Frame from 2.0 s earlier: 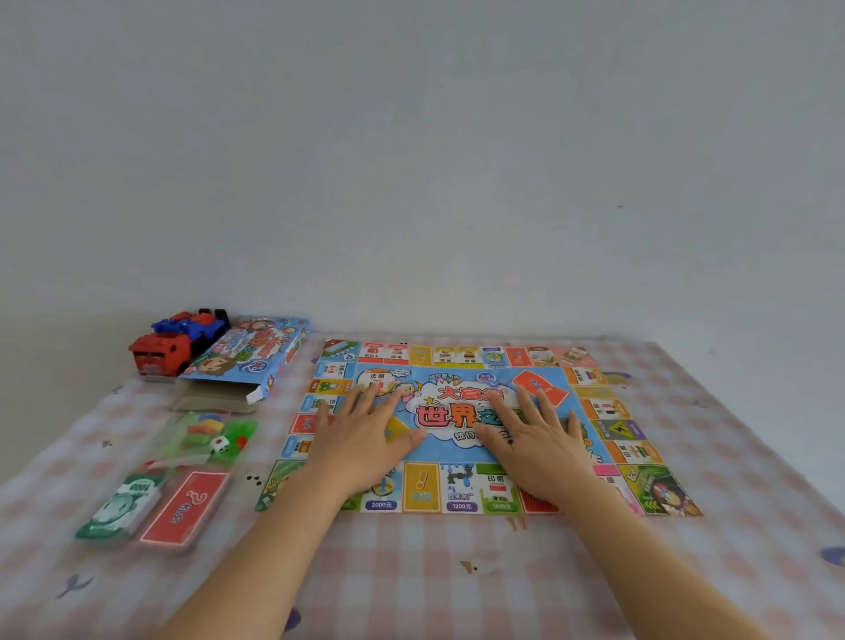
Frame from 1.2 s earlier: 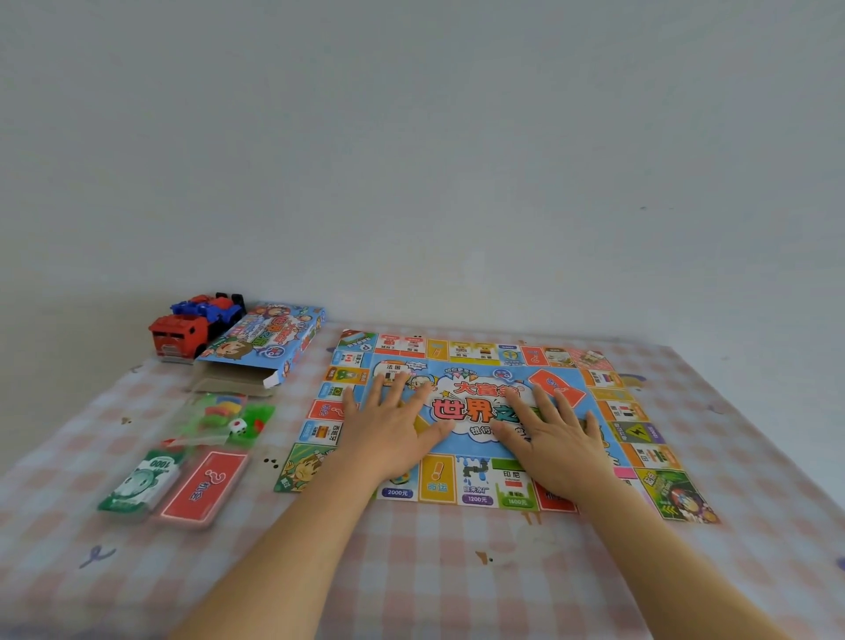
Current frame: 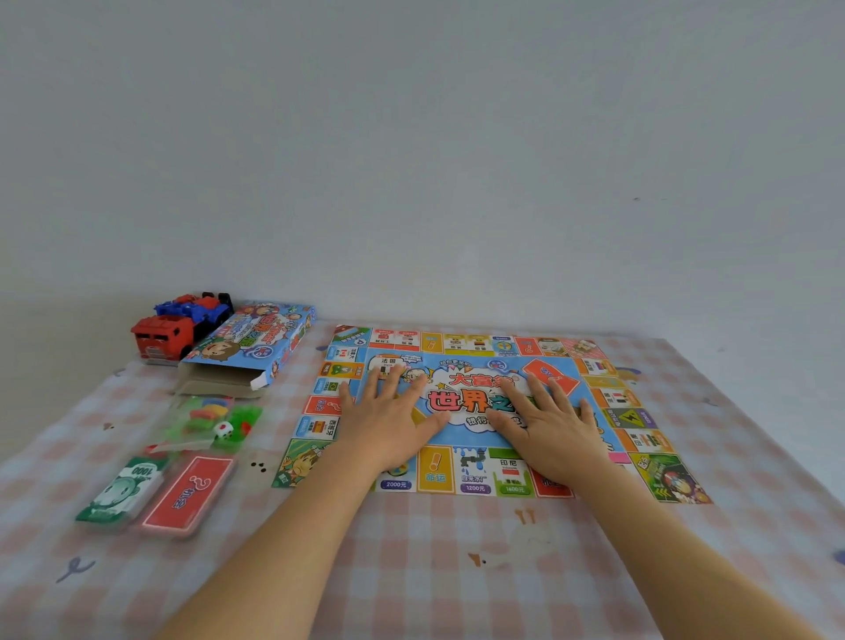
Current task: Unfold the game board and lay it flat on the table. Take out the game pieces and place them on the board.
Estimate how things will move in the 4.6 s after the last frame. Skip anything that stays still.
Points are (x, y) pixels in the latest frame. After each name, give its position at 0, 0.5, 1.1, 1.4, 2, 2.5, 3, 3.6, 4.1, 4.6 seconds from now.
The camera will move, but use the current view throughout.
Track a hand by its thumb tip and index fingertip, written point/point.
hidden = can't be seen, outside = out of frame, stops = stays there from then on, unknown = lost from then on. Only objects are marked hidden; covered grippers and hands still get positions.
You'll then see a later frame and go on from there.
white die in a clear wrapper: (223, 429) (223, 429) (223, 429) (223, 429) hidden hidden hidden hidden (234, 417) (240, 409)
left hand: (447, 411)/(422, 366) (447, 410)/(420, 363) (443, 391)/(418, 351) (409, 380)/(402, 355) (226, 413)/(231, 389) (197, 410)/(202, 389) (182, 408)/(206, 391) (203, 421)/(216, 396) (200, 424)/(207, 398) (201, 410)/(204, 396)
right hand: (489, 412)/(502, 375) (488, 412)/(503, 374) (499, 392)/(509, 361) (469, 391)/(464, 363) (297, 413)/(284, 404) (239, 416)/(232, 406) (216, 421)/(211, 409) (219, 423)/(236, 419) (216, 420)/(231, 413) (221, 409)/(241, 400)

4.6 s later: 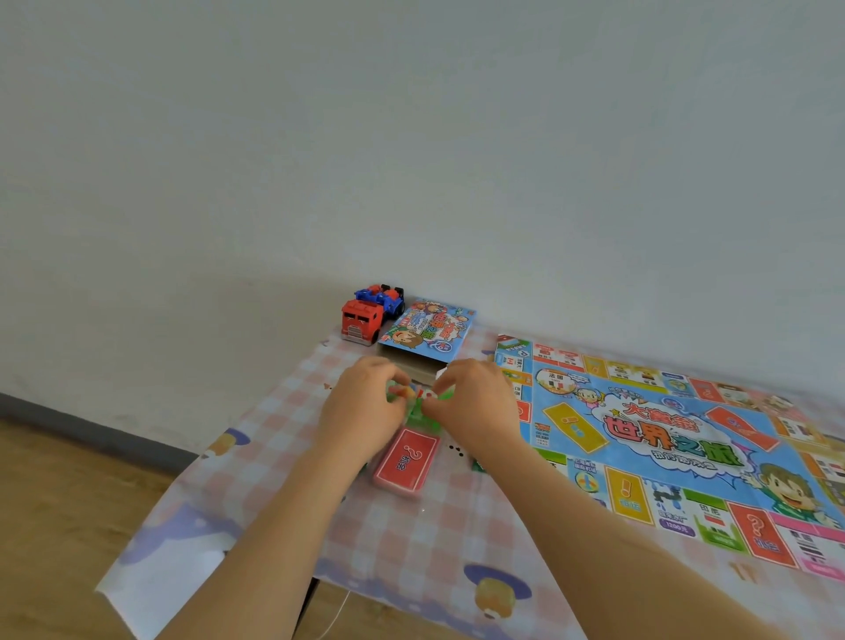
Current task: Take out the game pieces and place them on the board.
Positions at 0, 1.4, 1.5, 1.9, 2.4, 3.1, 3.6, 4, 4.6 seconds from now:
white die in a clear wrapper: (424, 393) (658, 430) (653, 429) (648, 433) (659, 432) (659, 432) (659, 432) hidden hidden
small clear plastic pawn bag: (417, 392) (417, 392) (417, 392) (417, 392) (417, 392) (382, 391) (433, 370) (547, 379) (633, 428)
green game pawn: hidden hidden hidden hidden hidden hidden (434, 377) (544, 385) hidden
red game pawn: hidden hidden hidden hidden hidden hidden (437, 385) (547, 395) hidden
blue game pawn: hidden hidden hidden hidden hidden hidden (436, 399) (547, 406) hidden
yellow game pawn: hidden hidden hidden hidden hidden hidden (444, 392) (553, 400) hidden
left hand: (409, 388)/(408, 377) (643, 433)/(647, 406) (645, 433)/(649, 406) (636, 426)/(642, 400) (539, 392)/(542, 369) (352, 376)/(380, 356) (391, 343)/(406, 334) (530, 355)/(525, 385) (630, 415)/(630, 426)
right hand: (423, 391)/(433, 386) (672, 430)/(672, 420) (669, 428)/(665, 417) (670, 431)/(661, 405) (576, 408)/(557, 383) (389, 418)/(384, 402) (465, 348)/(459, 345) (577, 369)/(568, 365) (664, 429)/(642, 408)

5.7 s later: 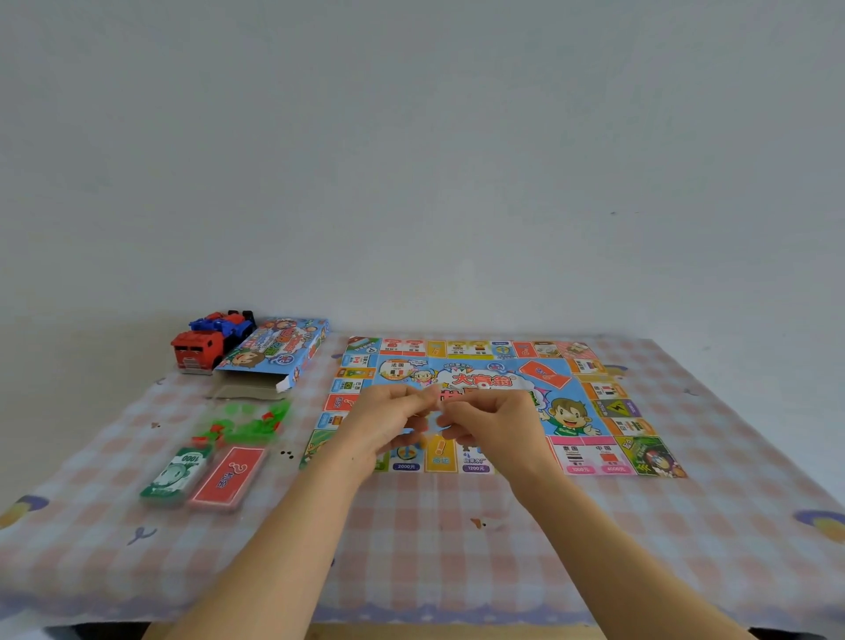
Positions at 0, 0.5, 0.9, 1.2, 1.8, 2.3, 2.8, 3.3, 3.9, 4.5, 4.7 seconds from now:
small clear plastic pawn bag: (434, 409) (430, 412) (436, 406) (438, 407) (439, 422) (437, 419) (442, 428) (438, 432) (440, 418) stops
left hand: (442, 383)/(441, 402) (437, 380)/(433, 407) (432, 378)/(432, 407) (440, 385)/(434, 415) (442, 415)/(424, 415) (437, 402)/(425, 401) (427, 419)/(423, 426) (443, 427)/(424, 419) (438, 416)/(433, 416) (426, 412)/(431, 418) (423, 406)/(428, 414)
right hand: (445, 403)/(437, 407) (440, 410)/(433, 421) (436, 412)/(428, 423) (436, 412)/(432, 421) (448, 411)/(441, 420) (445, 406)/(439, 410) (449, 408)/(444, 413) (434, 407)/(438, 421) (440, 406)/(441, 415) (449, 404)/(446, 413) (451, 404)/(448, 413)

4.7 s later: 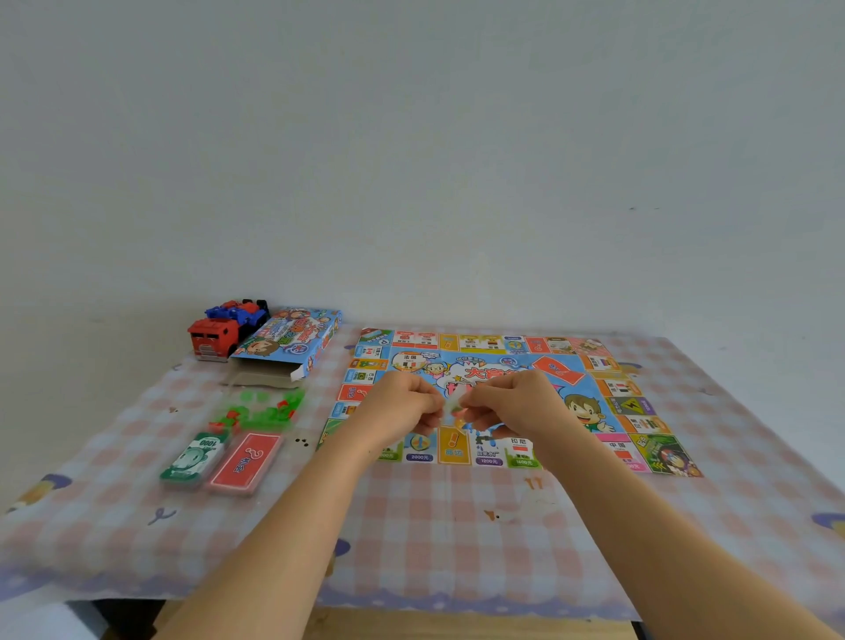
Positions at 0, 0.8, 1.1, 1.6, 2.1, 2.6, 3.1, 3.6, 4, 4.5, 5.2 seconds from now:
small clear plastic pawn bag: (452, 405) (454, 401) (458, 400) (456, 391) (468, 388) (478, 388) (462, 403) (463, 393) (455, 386) (428, 400) (404, 398)
green game pawn: hidden (458, 408) (460, 410) (455, 405) (461, 400) (468, 396) (480, 430) (488, 435) (488, 435) (522, 426) (570, 413)
red game pawn: hidden (461, 418) (457, 418) (452, 417) (456, 416) (461, 415) (465, 414) (482, 427) stops
blue game pawn: hidden hidden hidden hidden hidden (443, 396) (467, 404) (466, 403) (479, 417) stops
left hand: (437, 398)/(442, 406) (446, 389)/(443, 402) (452, 397)/(454, 401) (445, 381)/(447, 389) (453, 374)/(457, 374) (470, 419)/(474, 388) (442, 387)/(468, 366) (450, 375)/(474, 362) (421, 369)/(450, 354) (420, 412)/(422, 375) (531, 401)/(547, 378)
right hand: (466, 397)/(463, 406) (469, 394)/(466, 402) (463, 394)/(464, 403) (467, 380)/(469, 390) (491, 382)/(486, 380) (493, 401)/(493, 387) (510, 420)/(500, 401) (508, 421)/(489, 406) (503, 418)/(484, 401) (471, 433)/(477, 428) (588, 410)/(563, 401)

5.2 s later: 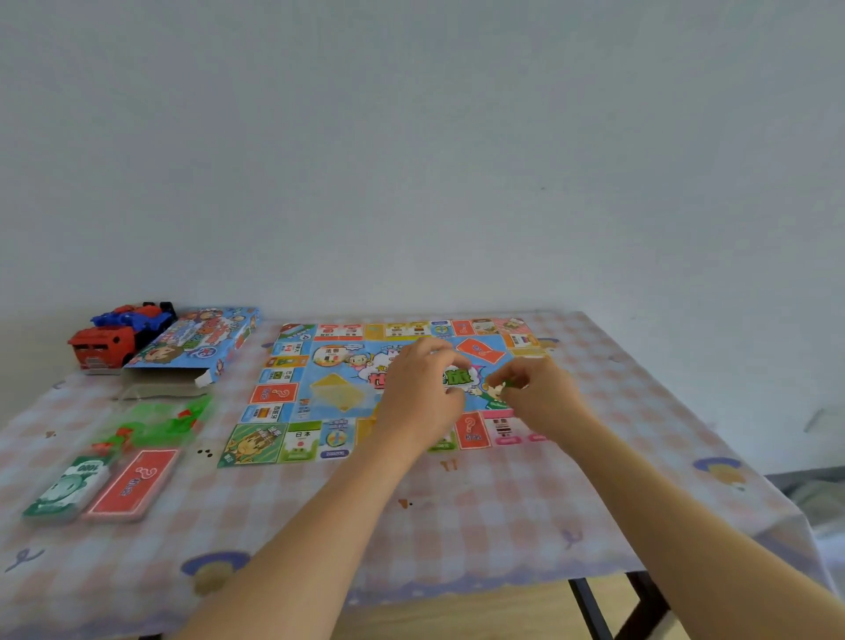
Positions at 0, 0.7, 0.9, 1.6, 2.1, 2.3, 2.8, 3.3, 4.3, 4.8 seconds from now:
green game pawn: (494, 392) (552, 410) (552, 410) (554, 401) (575, 411) stops
red game pawn: (409, 414) (409, 414) (409, 414) (409, 414) (409, 414) (409, 414) (409, 414) (405, 417) (470, 401) (568, 414)
left hand: (453, 385)/(469, 360) (521, 400)/(537, 381) (521, 397)/(538, 380) (523, 393)/(538, 377) (533, 400)/(551, 385) (523, 390)/(537, 370) (409, 370)/(428, 356) (364, 376)/(386, 362) (411, 385)/(433, 371) (469, 388)/(491, 379)
right hand: (510, 388)/(488, 381) (557, 408)/(550, 400) (557, 399)/(554, 402) (558, 389)/(561, 391) (579, 409)/(576, 403) (592, 381)/(591, 369) (473, 385)/(458, 381) (403, 414)/(405, 412) (466, 395)/(468, 393) (564, 413)/(567, 411)

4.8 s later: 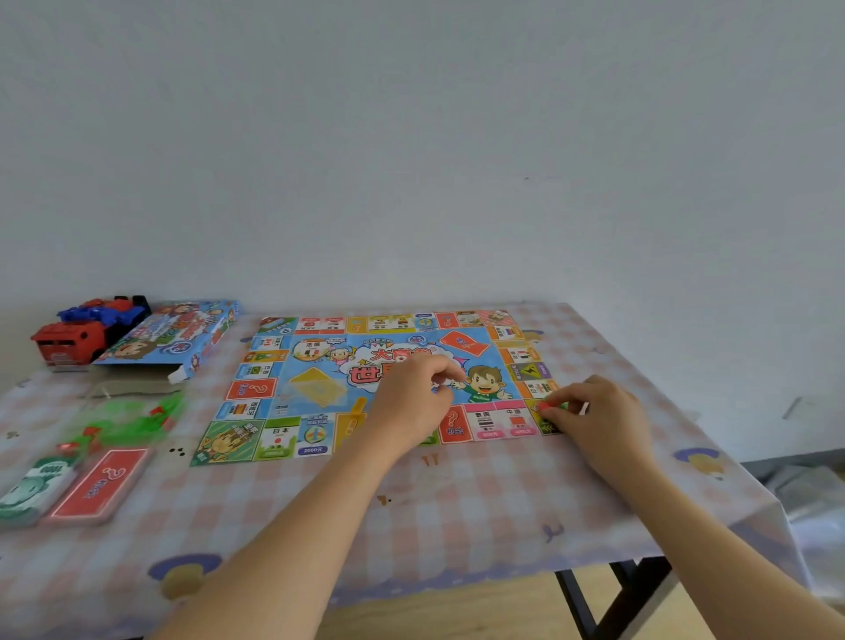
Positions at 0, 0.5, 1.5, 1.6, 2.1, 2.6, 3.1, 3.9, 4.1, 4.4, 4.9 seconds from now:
blue game pawn: (383, 399) (383, 399) (383, 399) (381, 395) (391, 400) (396, 409) (529, 399) (547, 414) stops
yellow game pawn: (359, 406) (359, 406) (359, 406) (359, 406) (360, 403) (367, 398) (437, 395) (503, 395) (497, 402) (496, 411) (523, 417)
left hand: (445, 382)/(467, 372) (457, 383)/(477, 373) (345, 374)/(366, 360) (344, 387)/(365, 368) (363, 401)/(378, 385) (365, 394)/(377, 381) (434, 394)/(446, 382) (500, 393)/(498, 378) (496, 396)/(504, 388) (496, 391)/(502, 384) (524, 412)/(528, 404)
right hand: (541, 405)/(543, 403) (544, 404)/(556, 393) (395, 384)/(394, 374) (378, 394)/(382, 376) (392, 387)/(389, 388) (396, 399)/(401, 392) (533, 399)/(530, 392) (550, 401)/(548, 386) (544, 410)/(536, 388) (550, 402)/(538, 388) (570, 394)/(558, 380)

